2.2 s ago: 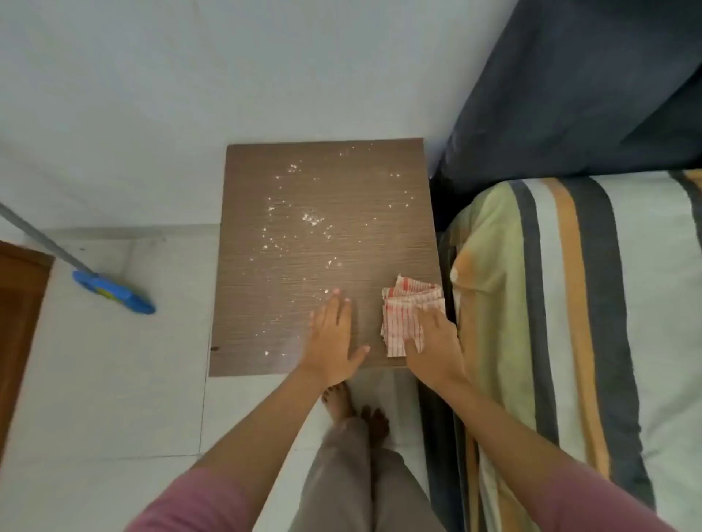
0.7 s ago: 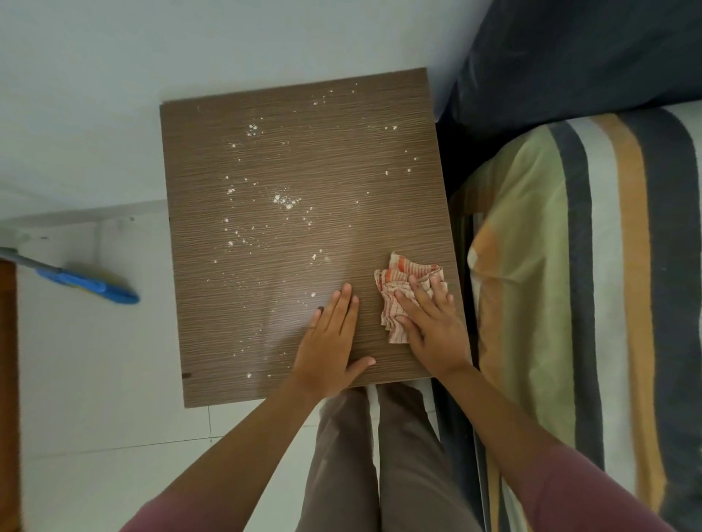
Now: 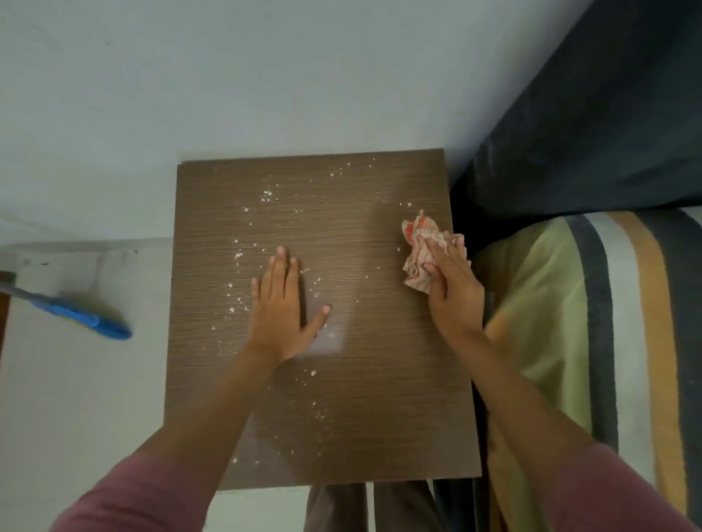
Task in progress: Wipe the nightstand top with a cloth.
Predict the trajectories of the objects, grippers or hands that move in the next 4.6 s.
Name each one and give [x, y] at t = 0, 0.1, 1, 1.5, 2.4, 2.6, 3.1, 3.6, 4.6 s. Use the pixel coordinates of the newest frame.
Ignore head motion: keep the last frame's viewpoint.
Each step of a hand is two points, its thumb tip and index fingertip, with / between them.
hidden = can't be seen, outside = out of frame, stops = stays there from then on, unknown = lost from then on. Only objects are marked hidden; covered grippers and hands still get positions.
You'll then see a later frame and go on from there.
red and white striped cloth: [432, 252] [433, 222] [409, 192] [413, 272] [418, 401] [419, 418] [413, 447] [396, 513] [417, 189]
left hand: [331, 306]/[293, 260] [325, 301]/[287, 259] [322, 305]/[287, 261] [322, 306]/[285, 260] [283, 454]/[247, 399] [283, 455]/[247, 399] [281, 456]/[247, 400] [279, 463]/[244, 398] [262, 295]/[229, 255]
right hand: [434, 266]/[430, 241] [436, 237]/[433, 212] [394, 209]/[397, 186] [397, 290]/[401, 262] [401, 417]/[408, 381] [401, 433]/[407, 396] [398, 458]/[400, 430] [404, 516]/[401, 487] [403, 192]/[416, 176]

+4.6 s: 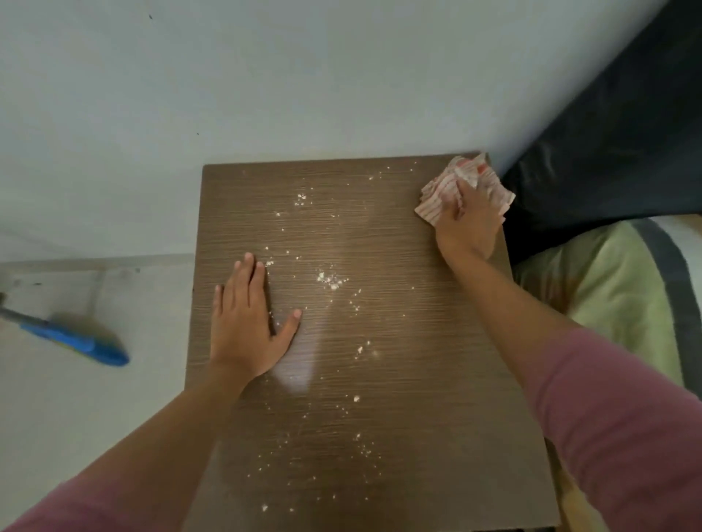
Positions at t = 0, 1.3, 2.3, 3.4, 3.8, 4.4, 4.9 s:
red and white striped cloth: [464, 192] [382, 219] [401, 371] [408, 483] [406, 525] outside [422, 288]
left hand: [299, 309]/[259, 264] [298, 310]/[259, 266] [273, 487]/[241, 420] [274, 485]/[240, 418] [272, 491]/[239, 419] [272, 476]/[237, 414] [256, 334]/[228, 292]
right hand: [449, 196]/[461, 180] [374, 236]/[365, 208] [387, 392]/[384, 356] [392, 500]/[388, 465] outside/[389, 513] outside/[441, 520] [424, 292]/[432, 271]

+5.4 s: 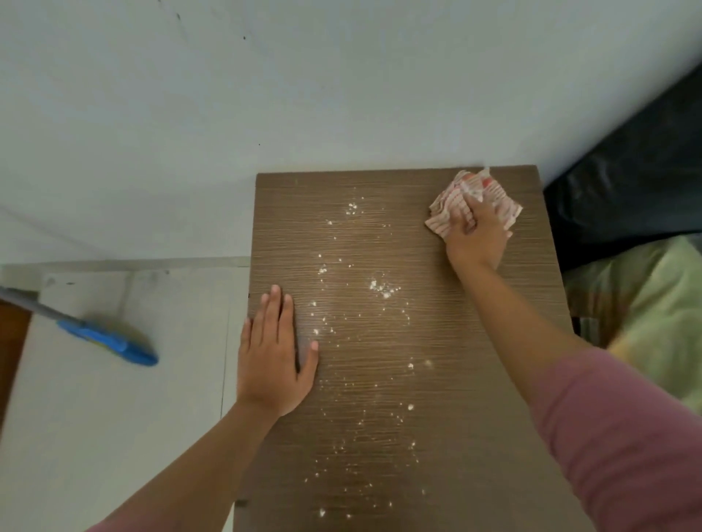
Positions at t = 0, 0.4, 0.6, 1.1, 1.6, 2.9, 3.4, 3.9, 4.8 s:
red and white striped cloth: [472, 202] [414, 194] [391, 198] [382, 239] [384, 315] [409, 471] [415, 516] outside [433, 289]
left hand: [311, 340]/[285, 298] [313, 340]/[285, 298] [313, 340]/[285, 297] [314, 342]/[286, 298] [313, 365]/[286, 321] [319, 490]/[297, 429] [319, 479]/[298, 427] [317, 482]/[296, 429] [317, 325]/[291, 283]
right hand: [455, 209]/[465, 194] [396, 204]/[403, 182] [375, 206]/[376, 186] [378, 253]/[368, 235] [381, 330]/[371, 309] [398, 493]/[393, 455] outside/[398, 500] outside [418, 306]/[433, 276]

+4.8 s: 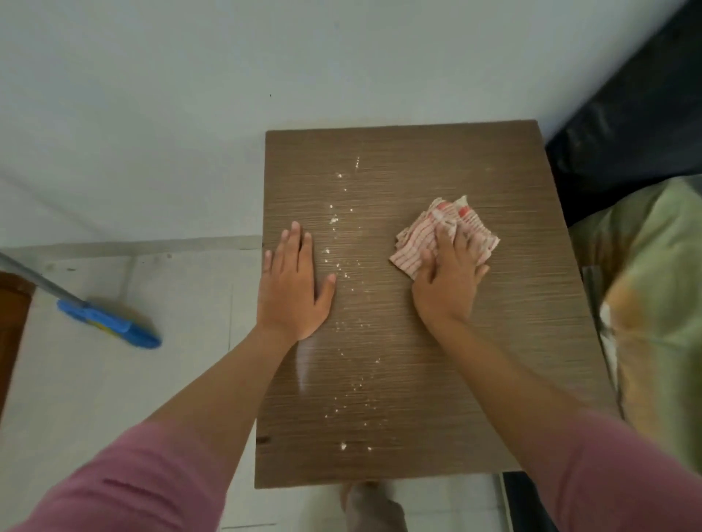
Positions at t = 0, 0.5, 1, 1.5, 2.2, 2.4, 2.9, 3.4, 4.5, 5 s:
red and white striped cloth: [443, 236] [411, 165] [368, 150] [344, 179] [355, 293] [356, 310] [360, 341] [370, 406] outside [419, 318]
left hand: [331, 273]/[304, 233] [331, 273]/[304, 236] [331, 275]/[305, 238] [331, 276]/[305, 236] [310, 397]/[297, 351] [309, 400]/[297, 352] [311, 403]/[296, 353] [313, 402]/[296, 352] [312, 396]/[293, 348] [322, 316]/[306, 275]
right hand: [429, 253]/[442, 224] [398, 180]/[408, 154] [361, 160]/[358, 136] [349, 190]/[331, 177] [358, 311]/[340, 287] [359, 327]/[343, 303] [360, 358]/[344, 333] [370, 424]/[354, 393] [402, 528]/[380, 506] [414, 328]/[425, 297]

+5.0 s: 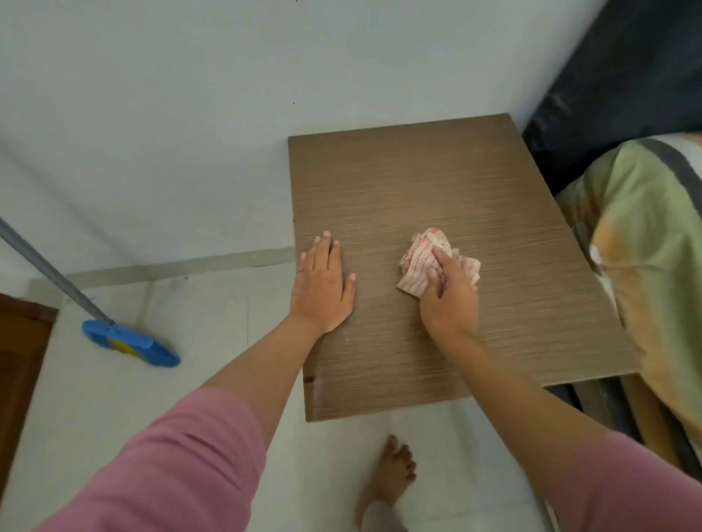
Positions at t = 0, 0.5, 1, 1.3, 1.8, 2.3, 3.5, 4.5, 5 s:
red and white striped cloth: [435, 264] [395, 191] [346, 154] [318, 154] [305, 191] [320, 254] [371, 382] [447, 238] [400, 238]
left hand: [350, 273]/[333, 242] [348, 267]/[320, 238] [348, 269]/[322, 242] [347, 269]/[320, 242] [344, 272]/[319, 250] [329, 346]/[313, 308] [314, 379]/[301, 337] [344, 340]/[326, 302] [345, 339]/[324, 303]
right hand: [432, 271]/[438, 247] [383, 201]/[393, 176] [340, 164]/[340, 140] [317, 162]/[305, 140] [311, 198]/[288, 183] [324, 263]/[302, 248] [375, 397]/[357, 373] [447, 247]/[444, 228] [403, 248]/[386, 230]

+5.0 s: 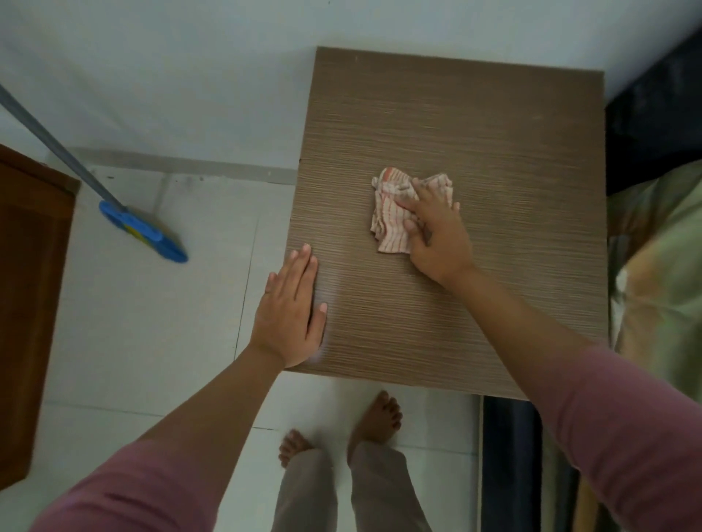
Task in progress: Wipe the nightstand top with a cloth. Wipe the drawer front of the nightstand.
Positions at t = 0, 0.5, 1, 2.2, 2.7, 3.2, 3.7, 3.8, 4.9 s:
red and white striped cloth: [409, 208] [372, 294] [347, 354] [333, 380] [332, 371] [333, 366] [332, 367] [332, 365] [360, 387]
brown wooden top drawer: hidden hidden [427, 372] [427, 372] [427, 372] [427, 372] [425, 371] [425, 372] [424, 393]
left hand: [323, 300]/[312, 259] [311, 321]/[302, 277] [281, 363]/[278, 320] [281, 367]/[279, 326] [284, 370]/[282, 343] [297, 369]/[288, 360] [298, 362]/[299, 356] [295, 363]/[298, 356] [292, 384]/[298, 379]
right hand: [409, 220]/[397, 196] [372, 307]/[360, 280] [346, 365]/[335, 340] [336, 385]/[322, 369] [334, 377]/[324, 358] [334, 373]/[326, 353] [334, 373]/[325, 353] [334, 371]/[327, 352] [339, 390]/[366, 370]

